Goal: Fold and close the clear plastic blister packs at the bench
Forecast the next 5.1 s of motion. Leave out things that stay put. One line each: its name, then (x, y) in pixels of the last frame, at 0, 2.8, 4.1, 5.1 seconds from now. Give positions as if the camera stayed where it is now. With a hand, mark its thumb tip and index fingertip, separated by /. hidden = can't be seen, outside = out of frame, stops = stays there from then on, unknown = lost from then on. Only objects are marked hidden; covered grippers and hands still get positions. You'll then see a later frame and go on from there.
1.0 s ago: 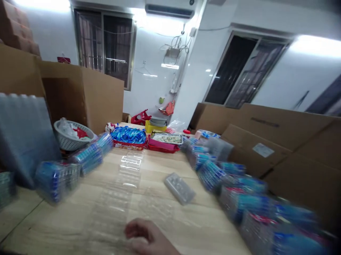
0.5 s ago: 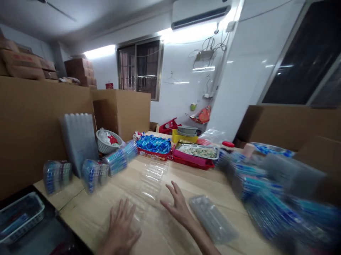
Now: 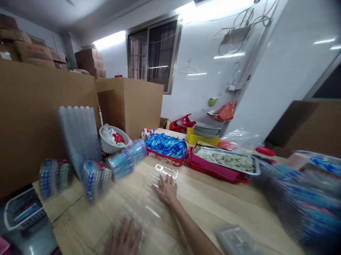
stack of clear blister packs: (237, 242) outside outside outside
row of clear blister packs: (159, 190) (149, 211) stops
row of clear blister packs: (131, 228) outside stops
left hand: (135, 248)/(142, 230) outside outside outside
right hand: (154, 185)/(161, 176) outside outside outside

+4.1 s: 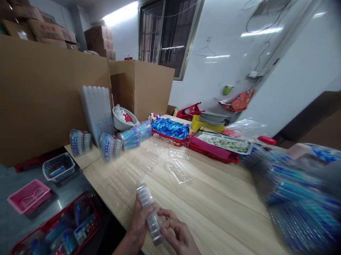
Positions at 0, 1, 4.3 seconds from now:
stack of clear blister packs: (150, 214) (147, 217) (154, 208)
clear plastic blister pack: hidden (166, 206) (169, 177)
right hand: (163, 228)/(162, 238) (173, 208)/(172, 209) (175, 194)/(174, 193)

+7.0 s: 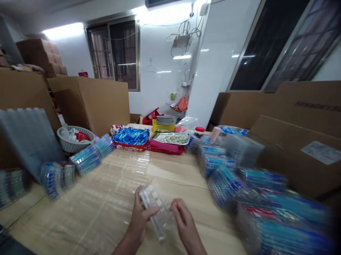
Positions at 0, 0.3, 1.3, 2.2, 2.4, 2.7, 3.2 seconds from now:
stack of clear blister packs: (153, 212) (158, 216) hidden (153, 247) hidden hidden hidden
clear plastic blister pack: (163, 203) (174, 195) (170, 191) (170, 191) (170, 191) (165, 168) (154, 158)
clear plastic blister pack: hidden hidden (165, 224) (167, 214) (167, 207) (158, 181) (158, 181)
right hand: (172, 204)/(172, 213) (183, 190)/(185, 194) (176, 220)/(179, 229) (178, 223)/(178, 222) (183, 214)/(181, 216) (176, 175)/(176, 178) (157, 171)/(157, 173)

